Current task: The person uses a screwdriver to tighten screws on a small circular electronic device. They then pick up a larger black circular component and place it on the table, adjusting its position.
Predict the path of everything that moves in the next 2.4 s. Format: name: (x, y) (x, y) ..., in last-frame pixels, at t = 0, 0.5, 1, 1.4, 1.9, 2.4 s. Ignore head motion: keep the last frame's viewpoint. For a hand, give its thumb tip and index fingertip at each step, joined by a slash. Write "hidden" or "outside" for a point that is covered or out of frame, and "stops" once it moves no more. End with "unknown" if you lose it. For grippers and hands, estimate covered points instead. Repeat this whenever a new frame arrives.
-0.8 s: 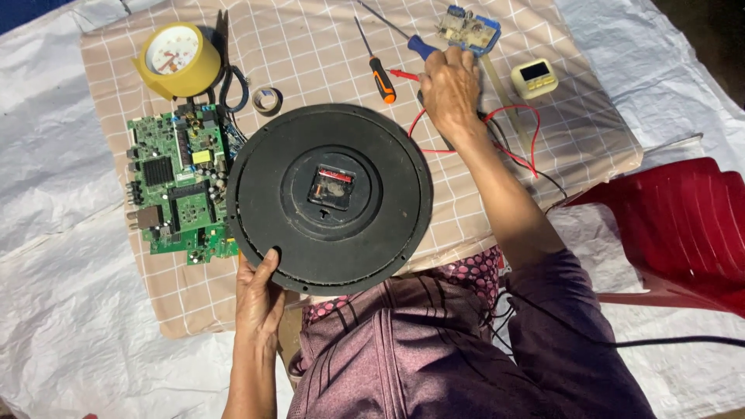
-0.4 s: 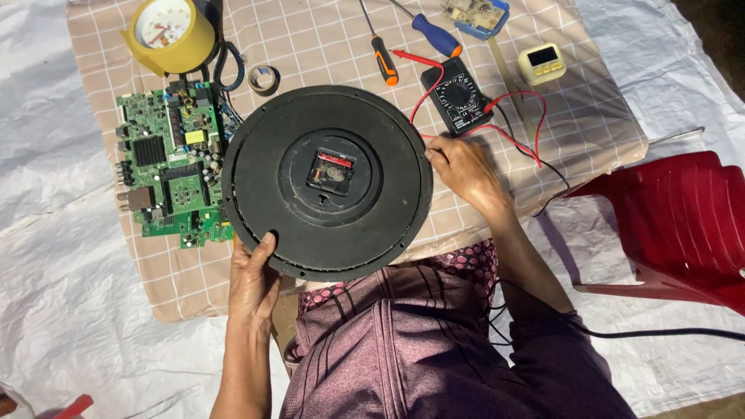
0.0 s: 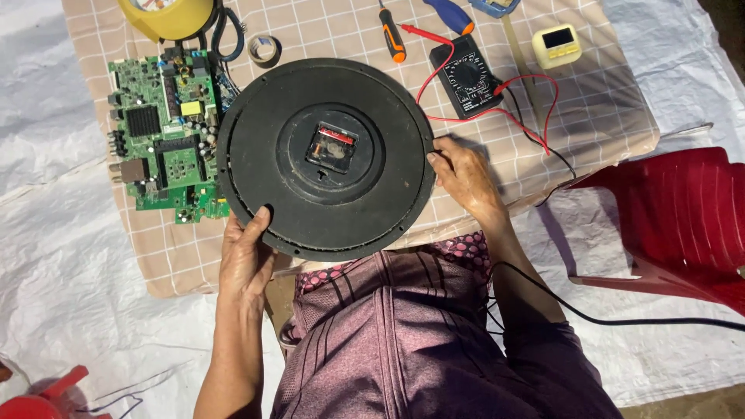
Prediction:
left hand: (260, 219)/(251, 207) (262, 206)/(252, 193) (262, 215)/(252, 201) (269, 209)/(260, 194) (273, 210)/(273, 201) (267, 213)/(273, 204)
right hand: (433, 155)/(429, 147) (441, 157)/(434, 145) (443, 161)/(438, 156) (443, 153)/(437, 151) (414, 173)/(416, 150) (349, 265)/(334, 220)

